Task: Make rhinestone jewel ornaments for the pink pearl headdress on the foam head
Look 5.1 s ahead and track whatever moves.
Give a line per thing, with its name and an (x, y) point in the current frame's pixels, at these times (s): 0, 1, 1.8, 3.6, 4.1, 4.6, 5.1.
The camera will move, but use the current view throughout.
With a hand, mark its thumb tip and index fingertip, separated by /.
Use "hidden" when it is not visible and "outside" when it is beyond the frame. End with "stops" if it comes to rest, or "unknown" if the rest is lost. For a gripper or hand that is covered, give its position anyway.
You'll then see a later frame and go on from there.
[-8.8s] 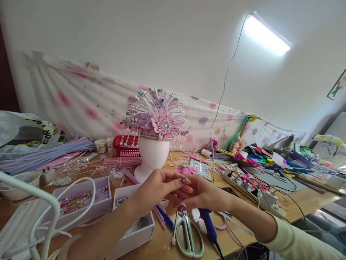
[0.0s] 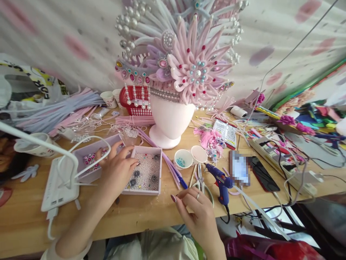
blue jewel ornament with silver rim: hidden (160, 176) (172, 193) hidden (187, 230) (184, 211) (189, 191)
left hand: (137, 159)/(138, 166) (128, 178)/(129, 172) (163, 194)/(167, 192) unknown
right hand: (178, 195)/(179, 210) (162, 181)/(160, 170) (174, 200)/(175, 190) unknown

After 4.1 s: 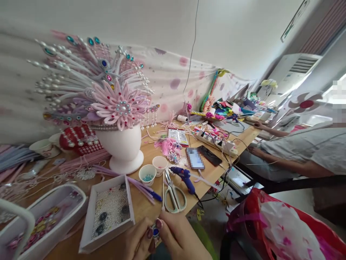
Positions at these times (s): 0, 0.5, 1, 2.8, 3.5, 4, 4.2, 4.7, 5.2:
blue jewel ornament with silver rim: (156, 232) (151, 218) (151, 198) (143, 199) (144, 207) (163, 193) (163, 198) (148, 198) (160, 201)
right hand: (153, 224)/(154, 240) (152, 214)/(160, 226) (152, 193)/(155, 210) (145, 195)/(143, 207) (146, 201)/(143, 215) (164, 194)/(162, 204) (164, 200)/(162, 210) (195, 211)/(203, 228) (197, 161)/(194, 157)

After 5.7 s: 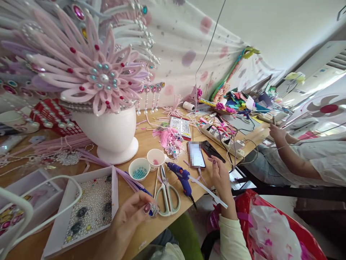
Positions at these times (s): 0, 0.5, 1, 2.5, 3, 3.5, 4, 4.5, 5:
blue jewel ornament with silver rim: (153, 209) (144, 213) (143, 215) (146, 220) stops
left hand: (149, 203)/(151, 208) (144, 204)/(147, 212) (143, 205)/(147, 212) (146, 215)/(148, 220) (145, 215)/(148, 221) (147, 216)/(149, 221) stops
right hand: (212, 161)/(209, 157) (208, 156)/(206, 152) (201, 149)/(199, 149) (199, 157)/(192, 157) (198, 158)/(191, 159) stops

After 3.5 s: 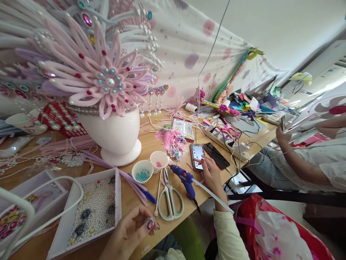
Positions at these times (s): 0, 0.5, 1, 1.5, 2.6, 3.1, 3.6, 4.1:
right hand: (203, 161)/(196, 162) (202, 161)/(197, 164) (202, 161)/(195, 163) (201, 161)/(196, 164) (213, 149)/(206, 149) (216, 151)/(207, 151) (214, 150)/(205, 152) (213, 150)/(204, 151)

